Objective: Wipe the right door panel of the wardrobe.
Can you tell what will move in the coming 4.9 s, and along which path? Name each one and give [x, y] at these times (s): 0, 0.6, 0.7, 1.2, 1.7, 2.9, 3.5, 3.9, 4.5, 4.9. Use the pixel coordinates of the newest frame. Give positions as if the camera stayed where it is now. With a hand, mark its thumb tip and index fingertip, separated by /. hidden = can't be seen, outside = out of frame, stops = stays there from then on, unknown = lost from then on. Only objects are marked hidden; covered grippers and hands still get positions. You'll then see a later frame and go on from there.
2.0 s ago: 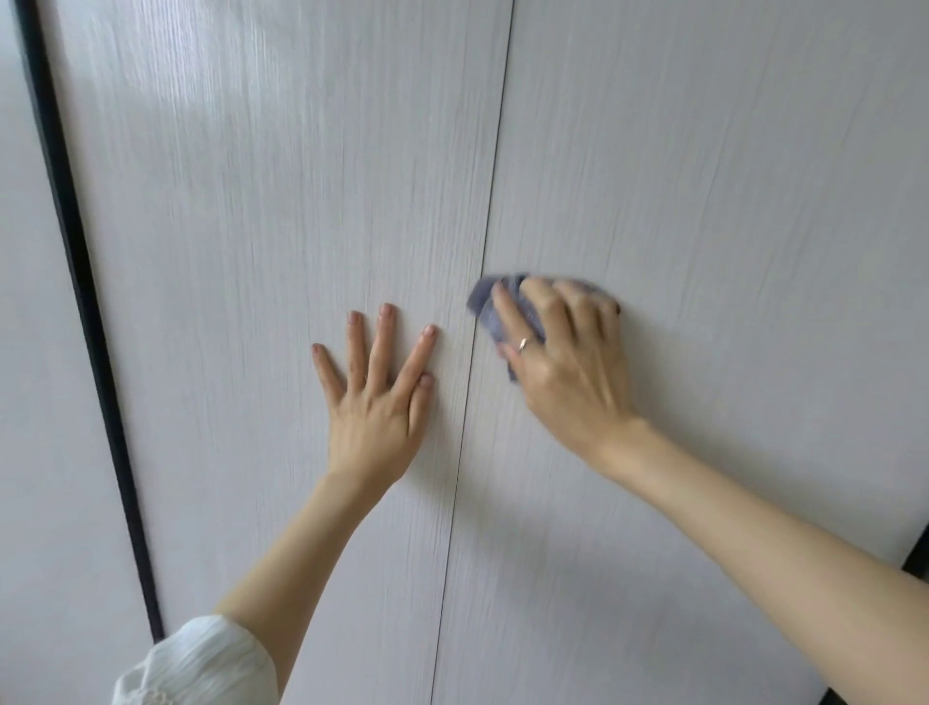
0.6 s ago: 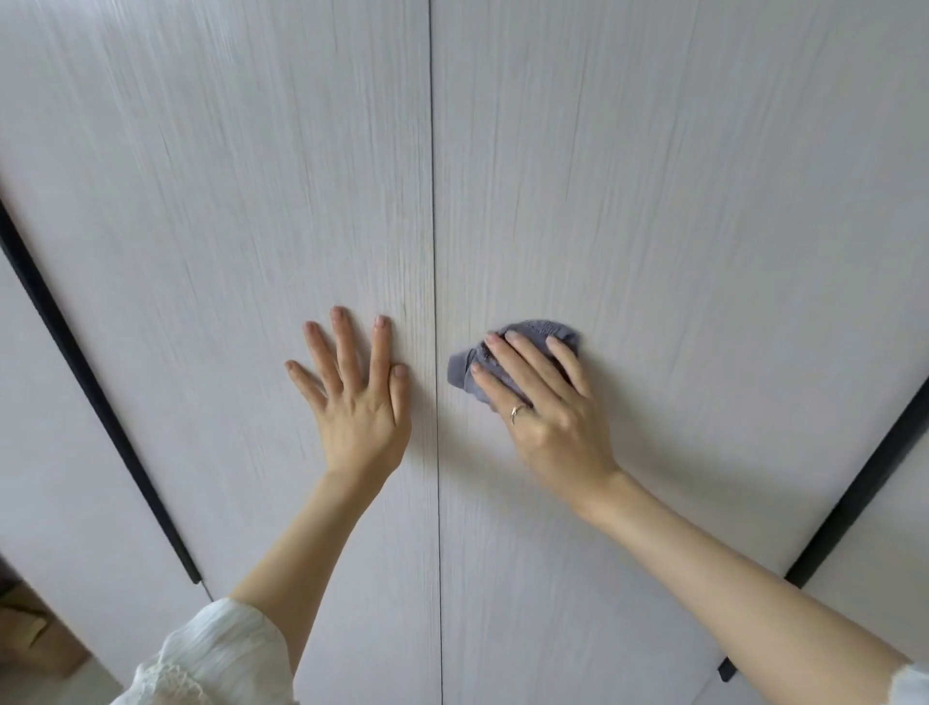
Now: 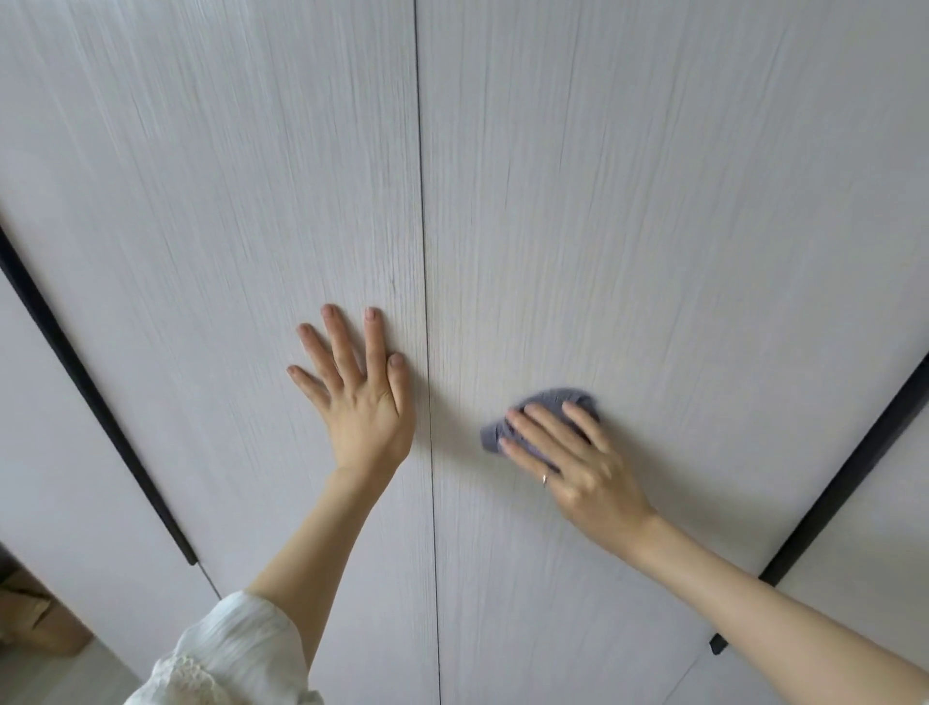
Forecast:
purple-gray cleaning cloth: [540, 417] [622, 498] [645, 454] [730, 456] [758, 502] [741, 516] [657, 523] [605, 523] [575, 536] [539, 556]
left hand: [390, 357]/[356, 308] [399, 379]/[365, 331] [400, 379]/[367, 331] [399, 382]/[368, 333] [399, 388]/[371, 337] [396, 386]/[369, 339] stops
right hand: [549, 442]/[512, 423] [629, 511]/[597, 499] [671, 470]/[624, 448] [772, 473]/[714, 436] [764, 517]/[772, 486] [734, 499]/[741, 500] [645, 525]/[653, 515] [609, 518]/[611, 511] [599, 525]/[593, 522] [542, 552]/[547, 544]

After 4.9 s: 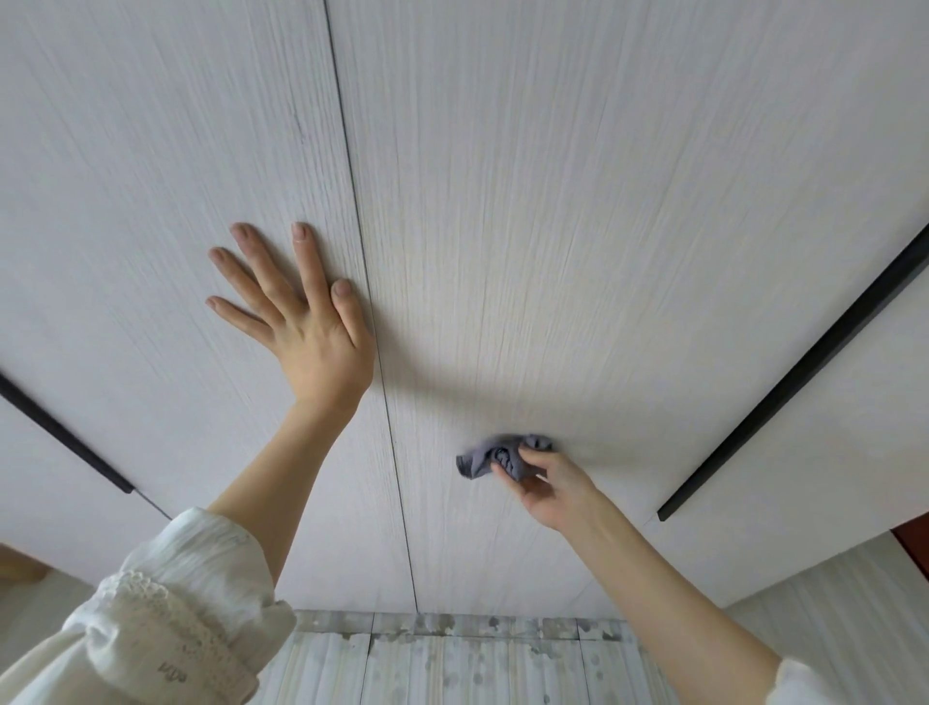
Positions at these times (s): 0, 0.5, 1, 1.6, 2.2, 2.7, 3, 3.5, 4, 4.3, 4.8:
purple-gray cleaning cloth: [504, 455] [468, 450] [436, 443] [401, 392] [396, 470] [415, 502] [452, 494] [474, 426] [484, 422] [442, 471] [342, 339]
left hand: [317, 273]/[278, 222] [320, 273]/[281, 224] [325, 277]/[286, 227] [324, 282]/[290, 226] [338, 349]/[314, 301] [365, 427]/[340, 396] [376, 446]/[363, 416] [375, 452]/[367, 426] [375, 466]/[364, 435] [374, 470]/[364, 440] [374, 476]/[364, 438]
right hand: [506, 451]/[511, 443] [462, 445]/[469, 437] [425, 434]/[434, 427] [392, 383]/[398, 380] [381, 469]/[389, 462] [406, 501]/[414, 486] [453, 505]/[455, 489] [459, 436]/[468, 413] [465, 436]/[483, 403] [433, 483]/[426, 456] [322, 360]/[317, 311]

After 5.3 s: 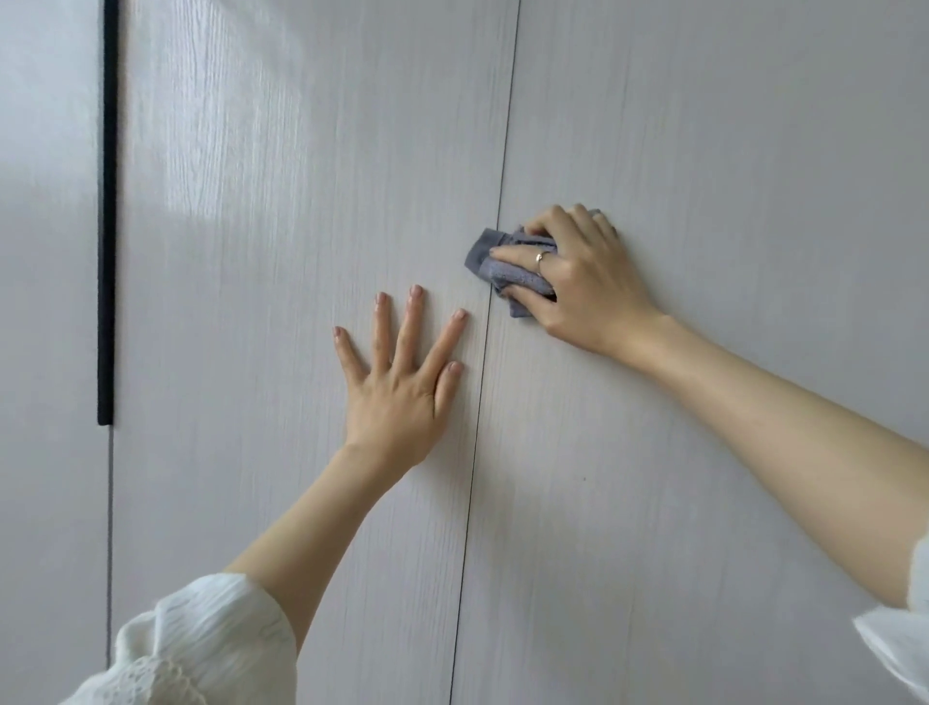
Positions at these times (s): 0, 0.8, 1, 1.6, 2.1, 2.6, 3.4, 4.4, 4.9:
purple-gray cleaning cloth: [520, 266] [643, 437] [656, 520] [752, 491] [809, 594] [908, 397] [845, 640] [809, 565] [737, 540]
left hand: [454, 361]/[451, 306] [450, 381]/[442, 329] [450, 396]/[442, 342] [451, 401]/[440, 348] [452, 405]/[441, 353] [454, 409]/[442, 357] [442, 500]/[432, 446] [441, 531]/[430, 478] [440, 539]/[427, 482]
right hand: [507, 282]/[502, 253] [618, 451]/[624, 406] [641, 539]/[619, 504] [742, 496]/[719, 477] [819, 607]/[795, 577] [903, 420]/[905, 386] [843, 648]/[848, 620] [799, 566]/[806, 524] [737, 538]/[734, 498]

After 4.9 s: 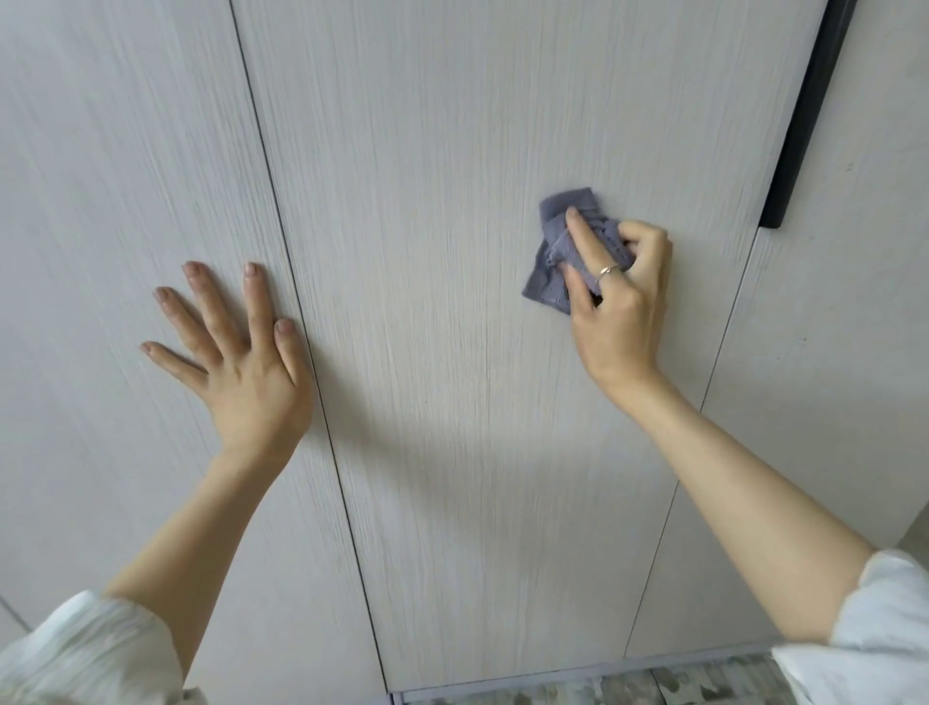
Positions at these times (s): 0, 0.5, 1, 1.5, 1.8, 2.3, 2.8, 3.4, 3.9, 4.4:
purple-gray cleaning cloth: [578, 251] [500, 270] [446, 364] [412, 390] [391, 232] [418, 303] [355, 359] [358, 388] [390, 538] [403, 506]
left hand: [277, 323]/[246, 266] [278, 325]/[246, 271] [280, 329]/[241, 272] [280, 335]/[251, 277] [280, 337]/[261, 281] [276, 343]/[263, 288] [273, 368]/[263, 318] [285, 420]/[270, 373] [291, 448]/[275, 404] [307, 471]/[287, 427]
right hand: [578, 250]/[576, 207] [502, 275]/[496, 239] [445, 359]/[423, 336] [412, 383]/[388, 370] [387, 239]/[372, 190] [417, 303]/[396, 267] [355, 360]/[323, 337] [364, 385]/[329, 361] [384, 543]/[361, 538] [409, 501]/[384, 489]

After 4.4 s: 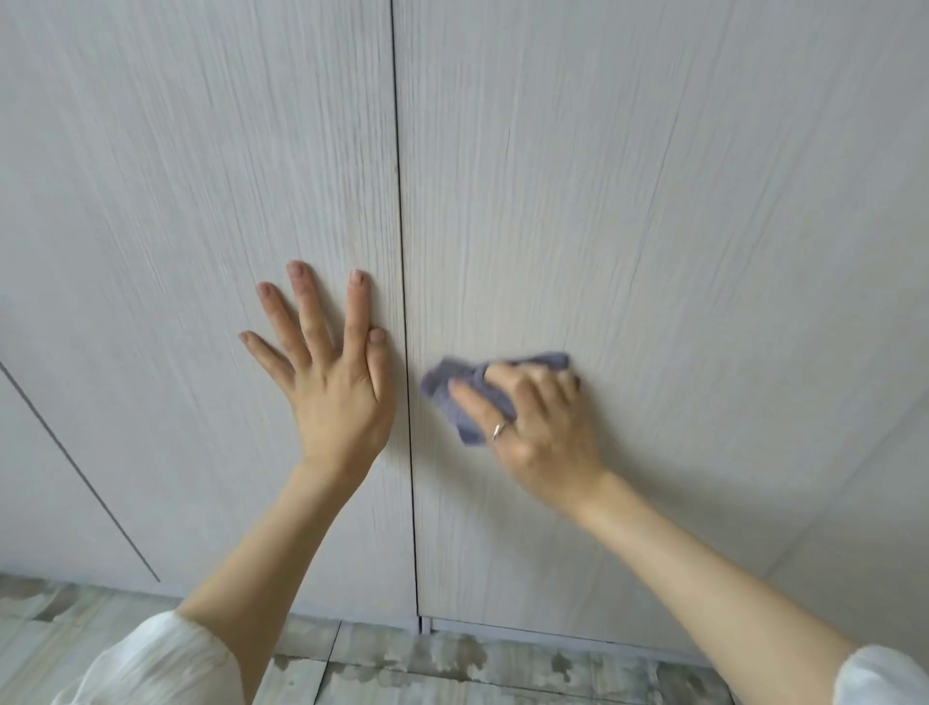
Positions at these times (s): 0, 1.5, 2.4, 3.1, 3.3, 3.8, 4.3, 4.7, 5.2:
purple-gray cleaning cloth: [479, 395] [757, 343] [785, 466] [876, 340] [760, 469] [722, 496] [646, 548] [594, 585] [563, 600]
left hand: [366, 328]/[348, 264] [385, 367]/[354, 311] [384, 394]/[361, 341] [389, 404]/[367, 349] [386, 417]/[366, 364] [383, 463]/[359, 416] stops
right hand: [489, 390]/[458, 371] [766, 355]/[761, 317] [788, 486]/[789, 447] [878, 361]/[894, 315] [763, 487]/[774, 450] [722, 484]/[760, 499] [643, 527]/[671, 541] [586, 562]/[612, 586] [558, 568]/[593, 604]

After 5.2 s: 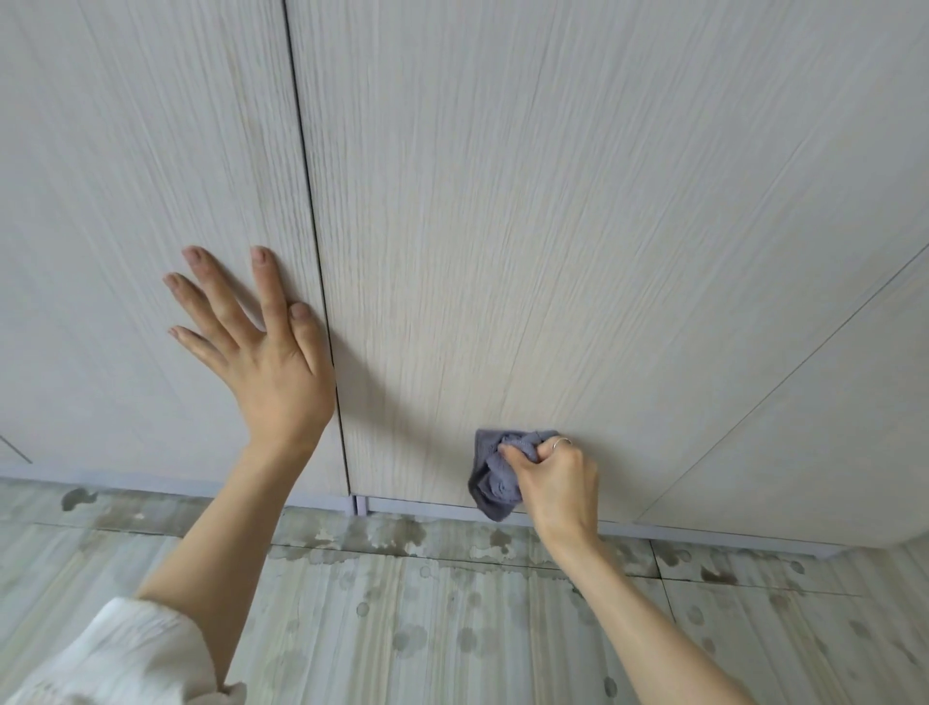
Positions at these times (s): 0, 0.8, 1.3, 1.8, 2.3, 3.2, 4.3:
purple-gray cleaning cloth: [508, 468] [453, 349] [417, 391] [393, 411] [353, 380] [401, 476] [518, 488]
left hand: [283, 299]/[248, 241] [291, 303]/[249, 242] [288, 304]/[253, 247] [288, 308]/[258, 252] [277, 308]/[254, 253] [275, 316]/[245, 261] [279, 317]/[234, 267]
right hand: [505, 438]/[540, 470] [462, 320]/[508, 376] [422, 361]/[468, 408] [389, 372]/[429, 409] [350, 351]/[397, 393] [404, 457]/[437, 488] [518, 469]/[530, 497]

